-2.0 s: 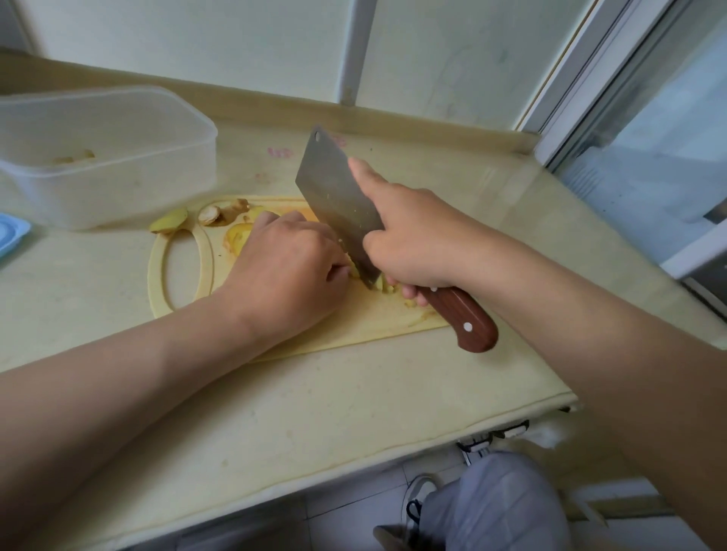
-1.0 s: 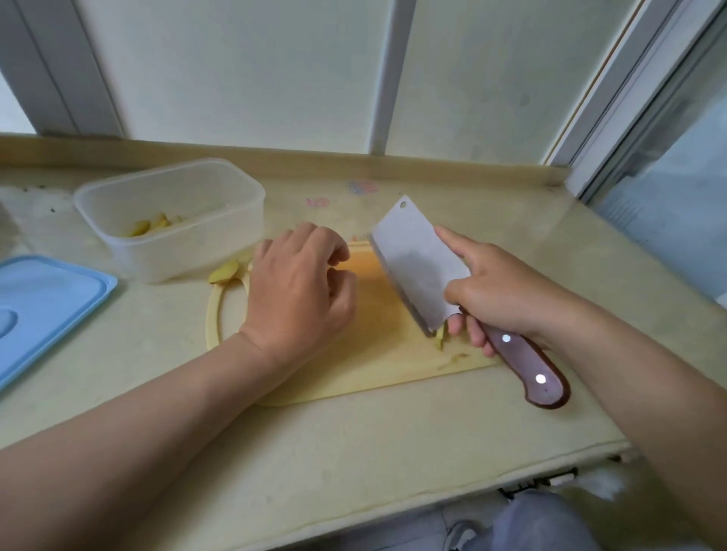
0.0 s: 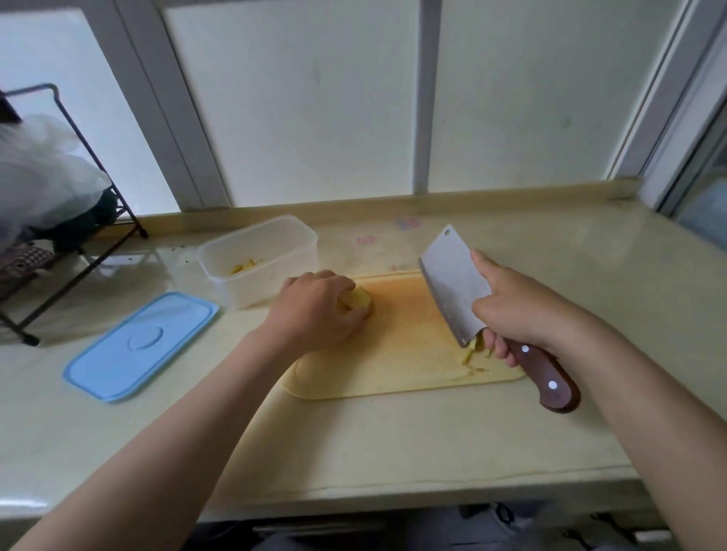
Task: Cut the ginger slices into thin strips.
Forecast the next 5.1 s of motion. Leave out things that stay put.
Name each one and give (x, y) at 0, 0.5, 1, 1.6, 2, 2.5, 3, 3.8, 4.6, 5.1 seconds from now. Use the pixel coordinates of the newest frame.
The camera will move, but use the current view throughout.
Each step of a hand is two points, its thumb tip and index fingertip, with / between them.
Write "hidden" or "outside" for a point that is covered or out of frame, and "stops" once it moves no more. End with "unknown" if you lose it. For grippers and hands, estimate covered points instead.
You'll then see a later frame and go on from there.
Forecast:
cleaver with wooden handle: (466, 295) (465, 296) (460, 294) (445, 295) (440, 293) (418, 281) (428, 293) (423, 292) (416, 289) (424, 285)
ginger slice: (356, 300) (376, 302) (419, 339) (412, 324) (409, 322) (408, 322) (407, 324) stops
left hand: (366, 304)/(354, 284) (368, 311)/(371, 291) (419, 347)/(414, 324) (414, 331)/(404, 337) (413, 335)/(400, 348) (412, 335)/(400, 350) stops
right hand: (492, 308)/(468, 241) (494, 311)/(469, 242) (487, 307)/(461, 238) (467, 314)/(433, 241) (464, 317)/(426, 244) (438, 294)/(403, 232) (454, 309)/(413, 243) (450, 306)/(409, 242) (440, 300)/(398, 240) (453, 313)/(416, 242)

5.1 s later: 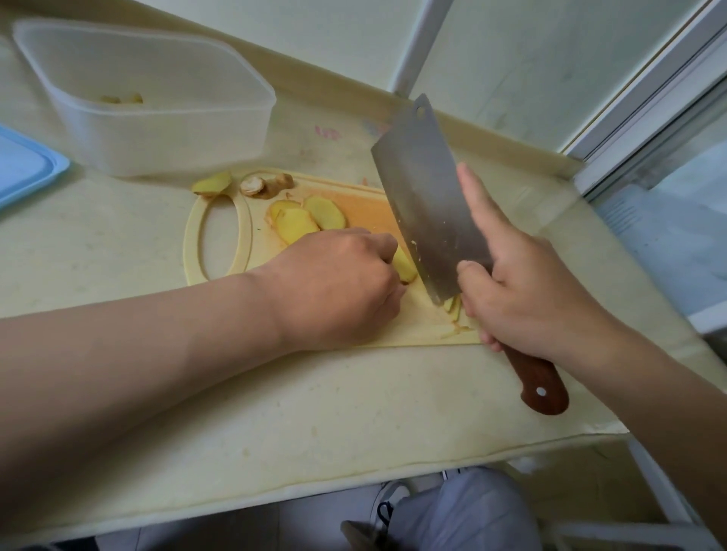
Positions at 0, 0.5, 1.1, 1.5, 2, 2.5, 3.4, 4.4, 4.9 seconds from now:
cleaver with wooden handle: (441, 216) (429, 199) (409, 206) (435, 224) (426, 196) (409, 214) (394, 193) (428, 211) (390, 190)
left hand: (407, 280)/(374, 292) (405, 281)/(375, 292) (404, 283)/(371, 290) (405, 283)/(374, 292) (404, 281)/(374, 288) (403, 280)/(371, 291) (396, 279)/(359, 292) (401, 281)/(368, 296) (393, 282)/(359, 295)
right hand: (465, 260)/(453, 153) (453, 242)/(445, 133) (445, 235)/(409, 136) (465, 268)/(446, 161) (447, 242)/(447, 132) (444, 240)/(415, 142) (431, 224)/(401, 125) (451, 263)/(445, 149) (421, 224)/(396, 121)

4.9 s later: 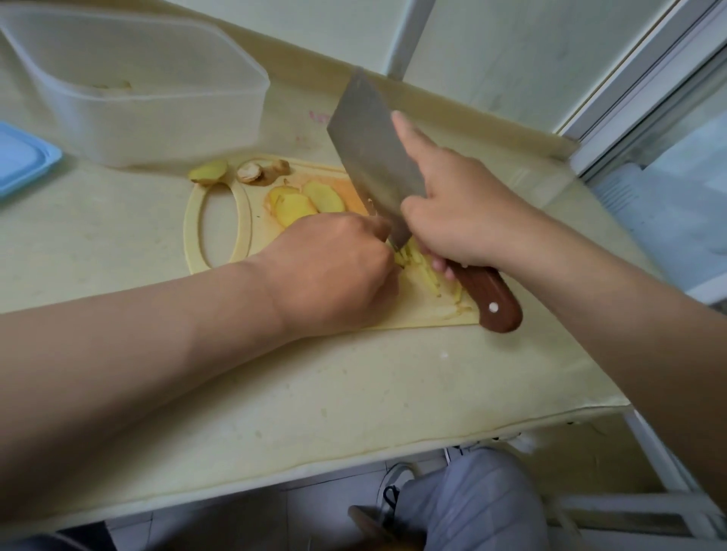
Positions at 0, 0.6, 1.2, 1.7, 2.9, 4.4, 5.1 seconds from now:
cleaver with wooden handle: (389, 173) (414, 194) (398, 180) (400, 179) (399, 190) (422, 211) (451, 219)
ginger slice: (398, 255) (395, 255) (391, 251) (389, 249) (390, 254) (379, 242) hidden
pile of ginger strips: (432, 276) (432, 276) (432, 276) (432, 276) (432, 276) (433, 290) (446, 291)
left hand: (395, 264)/(361, 279) (398, 261)/(365, 279) (387, 261)/(364, 260) (375, 258)/(365, 255) (373, 261)/(363, 259) (368, 249)/(345, 259) (351, 216)/(331, 165)
right hand: (422, 206)/(392, 101) (446, 239)/(421, 126) (427, 214)/(406, 109) (429, 210)/(410, 105) (428, 224)/(401, 112) (448, 241)/(432, 132) (474, 238)/(455, 154)

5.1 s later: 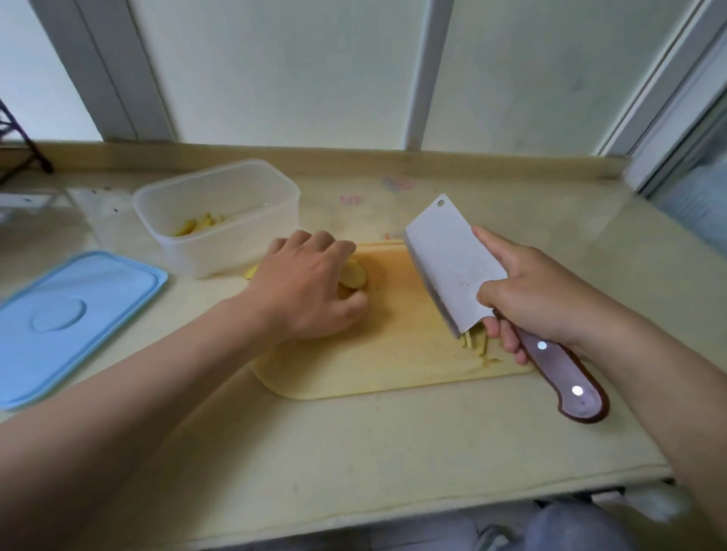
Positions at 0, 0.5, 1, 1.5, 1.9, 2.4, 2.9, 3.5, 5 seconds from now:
cleaver with wooden handle: (466, 275) (470, 278) (450, 284) (436, 275) (433, 281) (419, 253) (410, 262) (418, 279) (414, 287)
ginger slice: (351, 275) (386, 298) (408, 322) (408, 319) (406, 319) (404, 319) (405, 320) (400, 323) (400, 326)
left hand: (368, 290)/(354, 245) (398, 315)/(365, 279) (386, 331)/(393, 332) (397, 350)/(405, 333) (406, 349)/(399, 335) (395, 353)/(402, 331) (399, 354)/(401, 334) (396, 352)/(399, 337) (396, 352)/(388, 341)
right hand: (489, 291)/(460, 217) (496, 299)/(466, 219) (481, 310)/(448, 217) (463, 305)/(431, 210) (461, 310)/(423, 221) (444, 283)/(416, 193) (444, 282)/(400, 203) (450, 300)/(398, 218) (449, 306)/(397, 227)

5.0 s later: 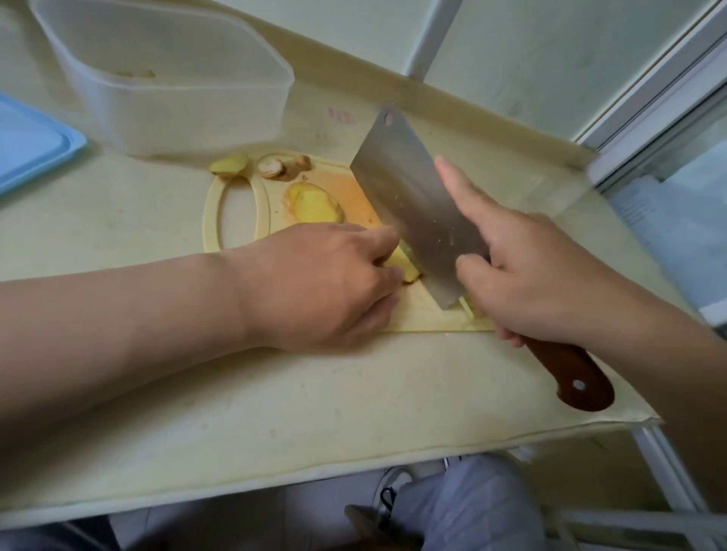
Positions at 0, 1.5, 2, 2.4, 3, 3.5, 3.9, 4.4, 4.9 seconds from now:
cleaver with wooden handle: (429, 222) (411, 214) (433, 211) (387, 182) (398, 207) (426, 223) (391, 190) (422, 212) (409, 181)
left hand: (400, 290)/(379, 280) (399, 290)/(367, 286) (395, 288)/(365, 286) (397, 288)/(365, 288) (397, 286)/(365, 284) (391, 282)/(357, 286) (391, 282)/(357, 285) (391, 285)/(362, 284) (388, 284)/(354, 289)
right hand: (462, 250)/(427, 143) (447, 240)/(405, 132) (466, 259)/(444, 138) (430, 216)/(389, 103) (440, 236)/(395, 127) (455, 260)/(430, 146) (428, 223)/(394, 109) (452, 257)/(429, 138) (436, 232)/(421, 105)

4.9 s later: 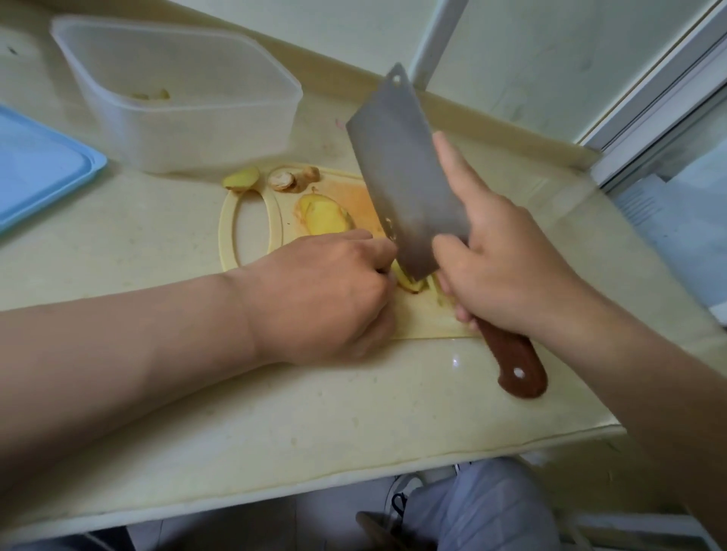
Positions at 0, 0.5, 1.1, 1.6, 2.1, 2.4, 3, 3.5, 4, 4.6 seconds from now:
cleaver with wooden handle: (418, 191) (442, 225) (437, 229) (421, 227) (451, 197) (438, 221) (412, 214) (452, 192) (460, 221) (479, 216)
ginger slice: (407, 278) (403, 280) (404, 283) (404, 281) (408, 271) (403, 278) (403, 283) (420, 266) hidden hidden
pile of ginger strips: (435, 289) (435, 289) (435, 289) (435, 289) (435, 289) (435, 289) (435, 289) (455, 281) (467, 291) (486, 286)
left hand: (400, 292)/(366, 298) (403, 290)/(371, 298) (408, 295)/(379, 302) (401, 290)/(376, 304) (402, 297)/(374, 312) (401, 294)/(378, 311) (396, 288)/(364, 309) (396, 272)/(355, 294) (388, 243)/(344, 273) (388, 227)/(366, 194)
right hand: (445, 240)/(429, 118) (465, 268)/(467, 139) (462, 265)/(443, 152) (445, 255)/(423, 144) (470, 245)/(476, 117) (458, 270)/(447, 147) (439, 248)/(421, 137) (482, 230)/(477, 112) (488, 248)/(470, 158) (508, 238)/(487, 154)

